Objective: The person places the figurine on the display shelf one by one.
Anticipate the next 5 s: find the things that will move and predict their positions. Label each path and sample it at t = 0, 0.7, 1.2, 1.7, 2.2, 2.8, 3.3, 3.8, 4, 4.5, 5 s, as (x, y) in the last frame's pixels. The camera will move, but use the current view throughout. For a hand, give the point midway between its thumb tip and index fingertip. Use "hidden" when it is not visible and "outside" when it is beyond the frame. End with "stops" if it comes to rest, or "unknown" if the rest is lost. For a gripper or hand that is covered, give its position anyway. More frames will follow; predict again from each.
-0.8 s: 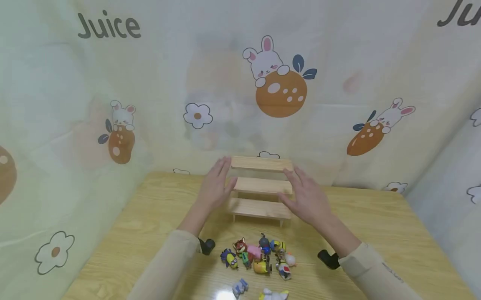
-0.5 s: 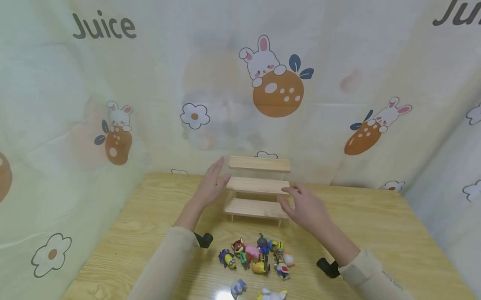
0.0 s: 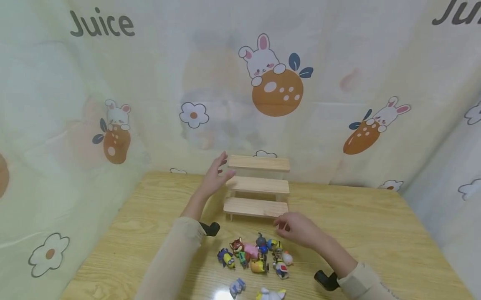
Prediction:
yellow minion figurine: (275, 245) (275, 245) (274, 245) (275, 244) (275, 239) (272, 237) (270, 236) (270, 235) (270, 231) (268, 216) (264, 189)
left hand: (238, 160) (241, 164) (246, 166) stops
right hand: (282, 226) (284, 241) (281, 242) (281, 244) (280, 238) (275, 235) (277, 234) (276, 233) (276, 231) (275, 215) (271, 189)

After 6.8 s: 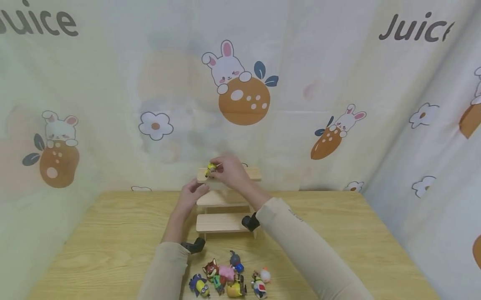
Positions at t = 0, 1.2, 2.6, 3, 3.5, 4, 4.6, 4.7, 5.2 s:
right hand: (218, 168) (215, 167) (220, 168) (229, 195) (240, 237) (238, 253) (238, 260) (239, 260) (245, 260)

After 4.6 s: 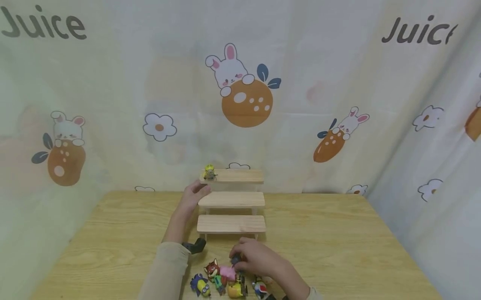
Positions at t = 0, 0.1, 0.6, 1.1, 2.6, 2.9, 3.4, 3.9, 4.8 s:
dark blue Kuromi figurine: (237, 262) (237, 261) (239, 261) (241, 257) (245, 256) (246, 255) (243, 257) stops
right hand: (240, 260) (240, 260) (246, 261) (245, 256) (250, 253) stops

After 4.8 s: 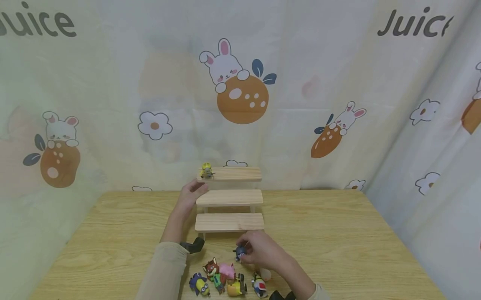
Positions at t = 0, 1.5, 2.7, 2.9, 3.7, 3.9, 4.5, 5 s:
dark blue Kuromi figurine: (240, 252) (227, 168) (224, 169) stops
right hand: (246, 250) (233, 166) (230, 164) (229, 164) (238, 163) (242, 169) (258, 211) (266, 246)

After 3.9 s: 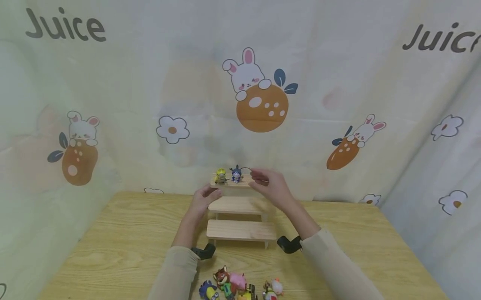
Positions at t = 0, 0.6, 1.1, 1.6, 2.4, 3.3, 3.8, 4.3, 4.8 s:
small white and pink figurine: (277, 287) (277, 287) (277, 287) (277, 287) (274, 276) (268, 252) (270, 240) (274, 228) (278, 222)
right hand: (257, 176) (272, 220) (279, 257) (277, 281) (273, 276) (273, 244) (275, 239) (280, 226) (283, 216)

